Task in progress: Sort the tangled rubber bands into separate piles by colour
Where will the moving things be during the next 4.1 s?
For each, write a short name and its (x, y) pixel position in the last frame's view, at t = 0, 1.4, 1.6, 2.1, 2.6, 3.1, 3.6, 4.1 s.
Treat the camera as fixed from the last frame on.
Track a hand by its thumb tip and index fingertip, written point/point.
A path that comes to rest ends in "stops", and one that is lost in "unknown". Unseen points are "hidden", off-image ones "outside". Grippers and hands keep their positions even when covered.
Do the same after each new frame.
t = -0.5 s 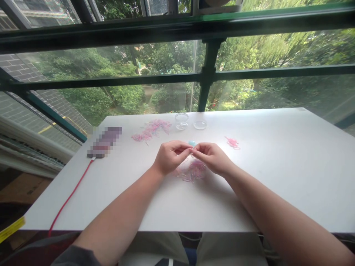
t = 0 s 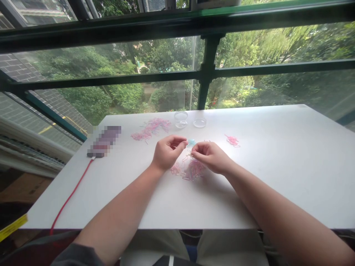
yellow rubber band: (190, 155) (189, 152) (187, 152) (178, 142) (170, 141) (168, 145) hidden hidden
pink rubber band: hidden (192, 148) (191, 149) (198, 142) (197, 144) (198, 144) (198, 143) (219, 129)
left hand: (187, 145)/(186, 141) (189, 146)/(194, 148) (188, 146)/(193, 147) (177, 137)/(182, 138) (170, 140)/(175, 138) (161, 149)/(169, 139) (171, 151)/(171, 138) (171, 145)/(173, 141)
right hand: (192, 154)/(194, 158) (196, 151)/(192, 153) (198, 150)/(190, 150) (205, 143)/(197, 145) (204, 146)/(197, 148) (205, 145)/(198, 147) (203, 145)/(198, 145) (220, 131)/(217, 131)

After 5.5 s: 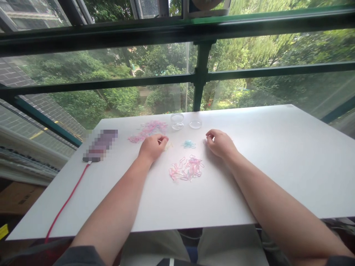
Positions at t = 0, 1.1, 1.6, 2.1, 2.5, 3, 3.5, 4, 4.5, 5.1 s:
pink rubber band: hidden hidden hidden hidden hidden hidden (177, 166) (182, 155) (186, 153) (212, 133)
left hand: (166, 139)/(167, 140) (173, 144)/(174, 144) (179, 161)/(184, 158) (181, 162)/(182, 162) (181, 159)/(180, 160) (175, 163)/(176, 164) (174, 165)/(176, 167) (183, 157)/(180, 160) (188, 156)/(185, 160) (187, 155)/(183, 157)
right hand: (209, 138)/(206, 137) (203, 148)/(197, 150) (202, 158)/(198, 157) (199, 161)/(193, 158) (199, 161)/(194, 163) (198, 159)/(195, 161) (198, 158)/(195, 161) (197, 157)/(193, 157) (189, 156)/(185, 153) (213, 134)/(211, 135)

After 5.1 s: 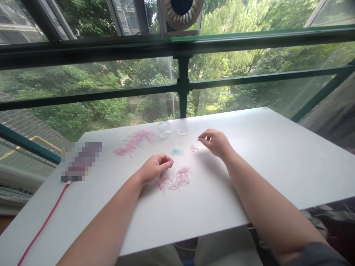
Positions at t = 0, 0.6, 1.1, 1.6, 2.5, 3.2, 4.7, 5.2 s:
pink rubber band: (199, 139) (214, 137) hidden hidden hidden hidden hidden hidden
yellow rubber band: hidden hidden hidden hidden (171, 169) (153, 156) (158, 155) hidden
left hand: (175, 164)/(172, 166) (173, 164)/(170, 166) (169, 161)/(172, 163) (174, 174)/(174, 170) (170, 168)/(170, 169) (149, 158)/(153, 153) (164, 157)/(164, 151) (155, 152)/(157, 149)
right hand: (200, 140)/(198, 141) (215, 134)/(214, 138) (208, 143)/(209, 141) (192, 158)/(192, 158) (188, 174)/(186, 172) stops

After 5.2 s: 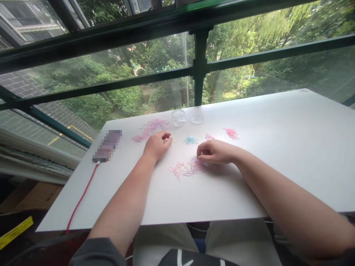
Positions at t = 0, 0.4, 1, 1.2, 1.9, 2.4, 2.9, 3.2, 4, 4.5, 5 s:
yellow rubber band: hidden hidden hidden hidden hidden hidden hidden hidden (195, 158) (194, 160) (174, 144)
left hand: (169, 140)/(170, 137) (161, 150)/(165, 140) (167, 148)/(172, 137) (168, 147)/(177, 142) (170, 145)/(176, 140) (171, 146)/(176, 140) (165, 143)/(173, 139) (171, 149)/(178, 147) (192, 159)/(194, 160) (192, 159)/(193, 161) (173, 145)/(174, 145)

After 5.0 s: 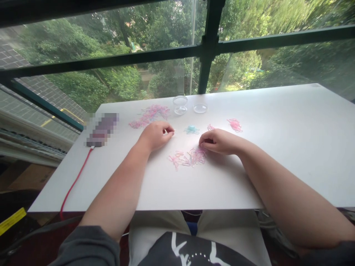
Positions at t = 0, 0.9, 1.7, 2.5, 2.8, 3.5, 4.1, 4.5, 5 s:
purple rubber band: hidden (200, 150) (197, 148) (201, 145) (199, 145) (198, 146) (196, 147) (209, 128) hidden
left hand: (172, 134)/(173, 134) (173, 136)/(173, 128) (196, 151)/(196, 147) (191, 150)/(192, 150) (195, 151)/(194, 149) (193, 150)/(192, 150) (193, 148)/(193, 149) (191, 148)/(192, 149) (189, 151)/(193, 147)
right hand: (206, 147)/(201, 149) (204, 152)/(204, 152) (200, 149)/(200, 150) (201, 145)/(199, 147) (200, 147)/(198, 149) (199, 145)/(195, 145) (198, 147)/(198, 146) (212, 129)/(210, 131) (210, 128)/(210, 122)

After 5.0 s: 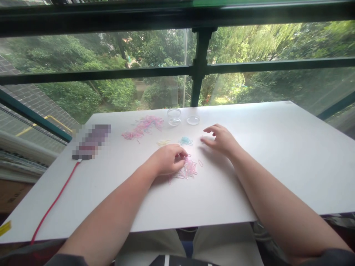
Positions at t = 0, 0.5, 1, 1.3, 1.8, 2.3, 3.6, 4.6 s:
light purple rubber band: hidden hidden (188, 158) (193, 148) (204, 138) stops
right hand: (203, 140)/(203, 133) (195, 153)/(192, 151) (191, 156)/(188, 158) (196, 148)/(194, 150) (207, 137)/(204, 138) (211, 133)/(207, 133) (208, 137)/(208, 138) (216, 130)/(207, 128)

